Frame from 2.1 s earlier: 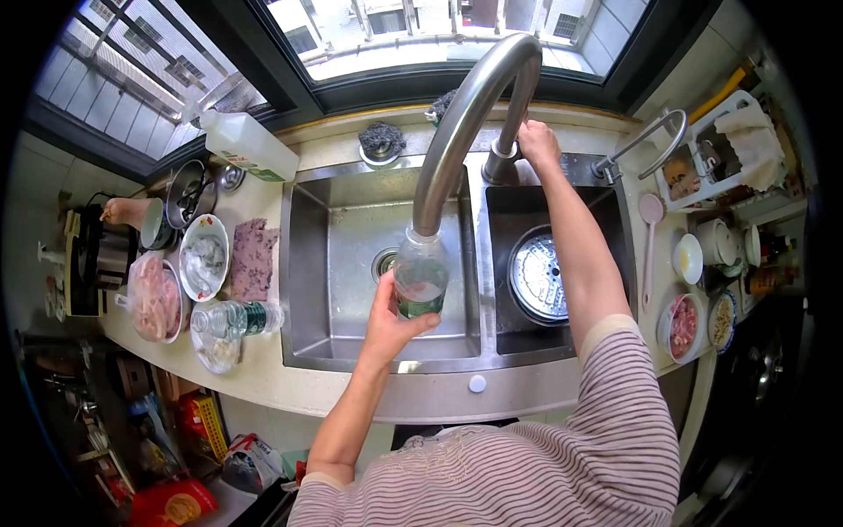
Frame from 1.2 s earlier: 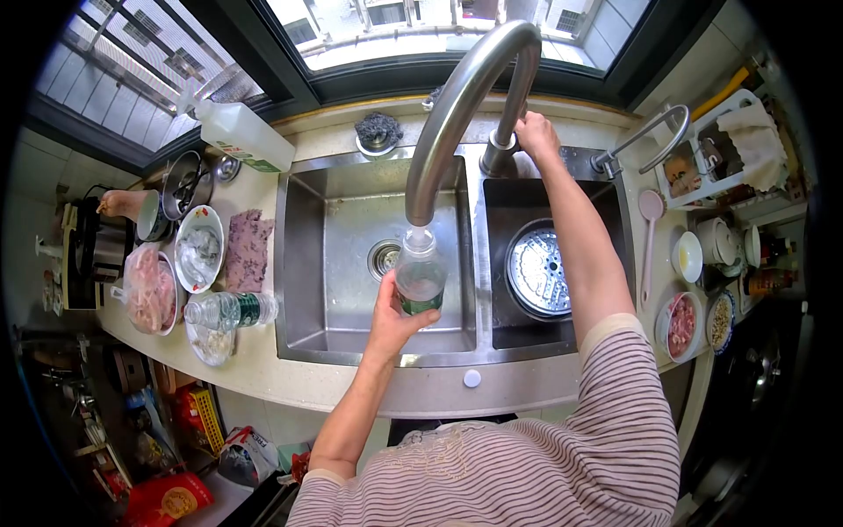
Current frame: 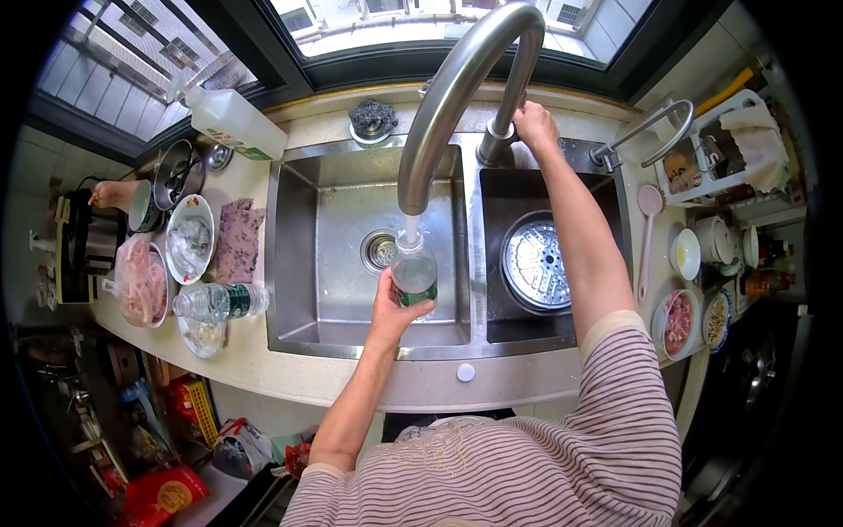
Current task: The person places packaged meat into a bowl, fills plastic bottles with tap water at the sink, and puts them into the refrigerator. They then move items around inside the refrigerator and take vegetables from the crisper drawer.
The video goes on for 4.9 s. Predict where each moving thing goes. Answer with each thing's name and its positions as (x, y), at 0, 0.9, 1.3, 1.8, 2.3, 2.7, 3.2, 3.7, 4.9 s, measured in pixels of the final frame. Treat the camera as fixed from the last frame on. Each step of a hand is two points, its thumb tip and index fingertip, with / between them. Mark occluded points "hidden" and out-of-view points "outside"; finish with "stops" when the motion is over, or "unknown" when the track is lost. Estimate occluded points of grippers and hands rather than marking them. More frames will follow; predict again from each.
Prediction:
clear water bottle with green label: (414, 274) (416, 265) (417, 258) (417, 270) (415, 271) (399, 295) (348, 375) (317, 410) (320, 419)
left hand: (435, 305)/(407, 263) (439, 303)/(408, 251) (439, 295)/(411, 245) (438, 304)/(409, 257) (436, 310)/(408, 265) (417, 331)/(389, 285) (381, 386)/(355, 340) (361, 409)/(326, 368) (349, 429)/(324, 386)
right hand: (511, 109)/(519, 111) (512, 108)/(522, 107) (512, 108)/(519, 106) (511, 108)/(518, 106) (507, 103)/(515, 105) (523, 136)/(526, 144) (321, 369)/(320, 362) (299, 426)/(274, 418) (314, 448)/(302, 428)

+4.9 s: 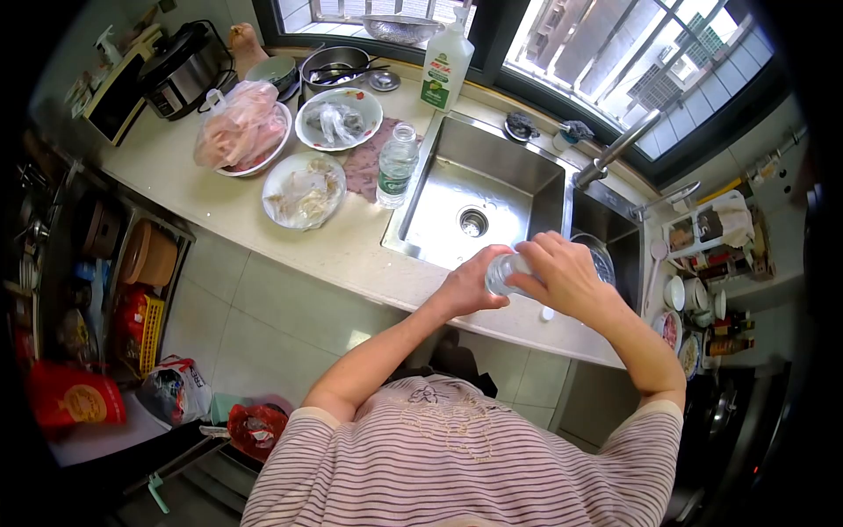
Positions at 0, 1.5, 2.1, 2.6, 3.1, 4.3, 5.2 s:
clear water bottle with green label: (504, 274) (350, 212) (347, 212) (347, 212) (347, 212) (342, 215) outside
clear water bottle with green label: (396, 167) (396, 167) (396, 167) (413, 156) (404, 156) (351, 307) outside
white bottle cap: hidden (345, 192) (338, 188) (338, 188) (338, 188) (333, 187) outside
white bottle cap: (547, 314) hidden hidden hidden hidden (286, 275) outside
left hand: (505, 302)/(508, 251) (375, 221)/(338, 194) (429, 202)/(393, 172) (423, 165)/(396, 137) (422, 164)/(389, 138) (335, 292)/(301, 279) outside
right hand: (518, 283)/(523, 256) (536, 312)/(540, 298) (416, 134)/(404, 115) (418, 139)/(420, 122) (407, 141)/(409, 123) (343, 249)/(343, 194) outside

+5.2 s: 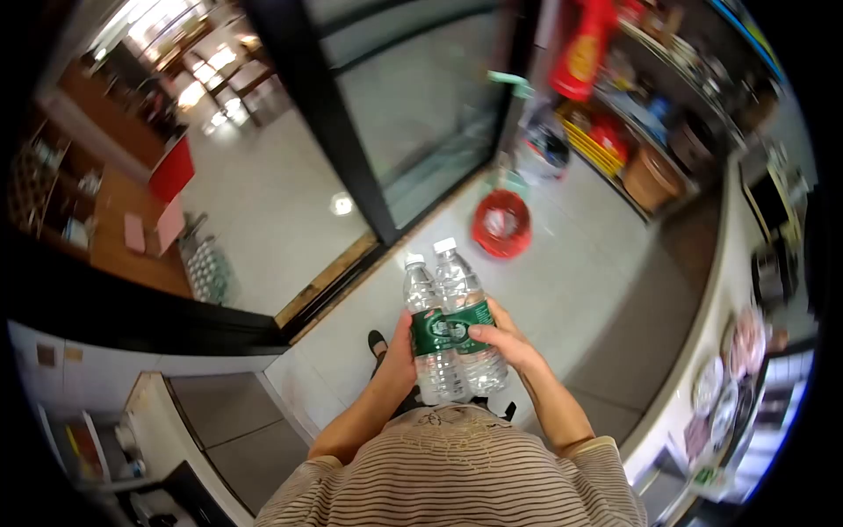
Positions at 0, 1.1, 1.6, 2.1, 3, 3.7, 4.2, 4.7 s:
clear water bottle with green label: (469, 320) (163, 130) (145, 116) (134, 108) (142, 82) (152, 65) (155, 59) (156, 55)
clear water bottle with green label: (431, 331) (172, 160) (155, 138) (138, 130) (144, 96) (155, 73) (156, 70) (158, 64)
white bottle cap: (444, 245) (149, 117) (135, 109) (127, 102) (139, 76) (149, 60) (152, 56) (153, 53)
white bottle cap: (414, 260) (150, 139) (141, 124) (129, 119) (141, 86) (151, 66) (152, 64) (154, 59)
left hand: (400, 308)/(438, 307) (145, 150)/(165, 139) (136, 134)/(149, 123) (126, 124)/(136, 117) (137, 91)/(144, 86) (148, 71)/(153, 66) (150, 67)/(155, 64) (152, 62)/(156, 59)
right hand: (471, 329)/(464, 299) (172, 139)/(182, 130) (148, 121)/(155, 112) (137, 111)/(140, 109) (143, 83)/(147, 81) (154, 66)/(157, 63) (156, 60)/(158, 59) (158, 55)/(159, 54)

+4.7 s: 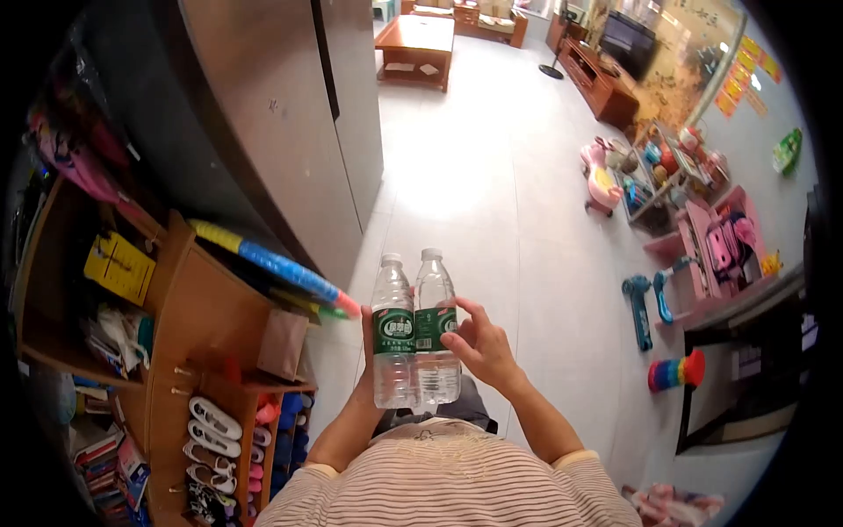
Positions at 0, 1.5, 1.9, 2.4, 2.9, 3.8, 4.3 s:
clear water bottle with green label: (436, 329) (432, 80) (426, 87) (396, 91) (304, 144) (266, 163) (270, 161)
clear water bottle with green label: (393, 332) (429, 102) (430, 105) (414, 124) (309, 169) (262, 195) (264, 187)
white bottle cap: (432, 254) (405, 69) (397, 77) (381, 82) (301, 139) (260, 158) (262, 156)
white bottle cap: (391, 258) (401, 82) (399, 89) (387, 113) (306, 157) (254, 187) (256, 171)
left hand: (355, 307)/(412, 292) (415, 107)/(419, 98) (418, 113)/(415, 105) (411, 123)/(400, 133) (315, 164)/(300, 175) (270, 188)/(254, 207) (325, 148)/(311, 160)
right hand: (446, 338)/(459, 300) (407, 89)/(392, 82) (422, 100)/(411, 108) (402, 107)/(384, 107) (312, 162)/(297, 153) (274, 180)/(267, 169) (324, 149)/(318, 151)

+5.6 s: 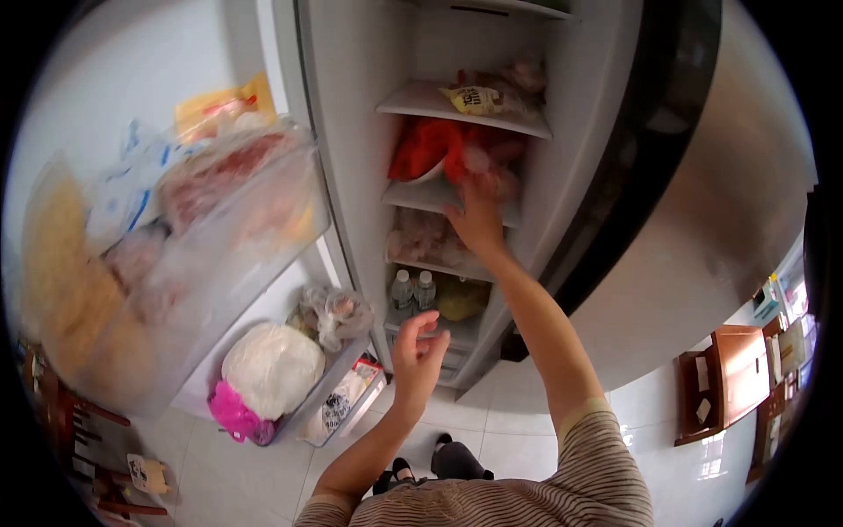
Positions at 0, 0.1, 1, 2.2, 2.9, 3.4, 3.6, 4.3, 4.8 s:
red plastic bag: (432, 148) (433, 148) (424, 154) (488, 180) hidden hidden hidden hidden (502, 143)
blue-rimmed bowl of wrapped meat: (424, 173) (424, 173) (424, 173) (424, 173) (427, 159) (430, 169) (426, 180) (413, 209) (424, 208)
left hand: (447, 335)/(437, 317) (447, 296)/(437, 281) (396, 132)/(394, 128) (479, 179)/(462, 155) (422, 172)/(426, 175) (430, 186)/(428, 186) (434, 199)/(417, 197) (417, 224)/(398, 223) (425, 224)/(404, 225)
right hand: (449, 202)/(464, 177) (449, 166)/(462, 146) (438, 194)/(448, 177) unknown

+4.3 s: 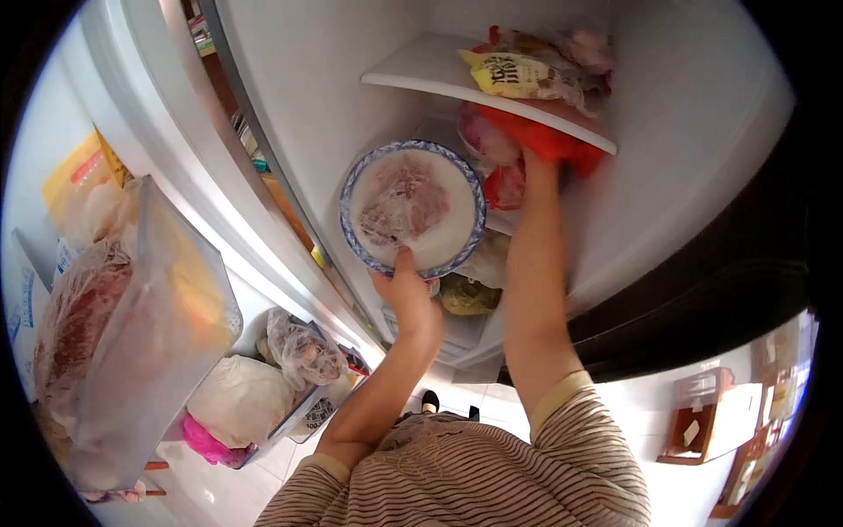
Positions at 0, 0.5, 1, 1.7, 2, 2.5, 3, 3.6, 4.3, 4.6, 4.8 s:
steel freezer door: (145, 303) (145, 303) (145, 303) (145, 303) (145, 303) (145, 303) (145, 303) (362, 294) (510, 167) stops
steel refrigerator door: (698, 310) (698, 310) (698, 310) (705, 295) (706, 308) (681, 449) (678, 475) (684, 457) (682, 421) stops
red plastic bag: hidden (540, 148) (551, 101) (551, 101) (551, 101) (551, 101) (551, 101) (551, 101) hidden hidden hidden
blue-rimmed bowl of wrapped meat: (412, 209) (427, 213) (438, 280) (437, 364) (400, 419) (218, 407) (206, 384) (375, 472) (512, 356) (536, 329) (547, 299)
left hand: (407, 247)/(385, 239) (416, 253)/(392, 245) (407, 313)/(390, 294) (395, 394)/(384, 370) (354, 439)/(355, 419) (176, 394)/(192, 375) (166, 369)/(181, 350) (349, 472)/(357, 425) (499, 342)/(502, 331) (517, 323)/(515, 316) (531, 299)/(529, 295)

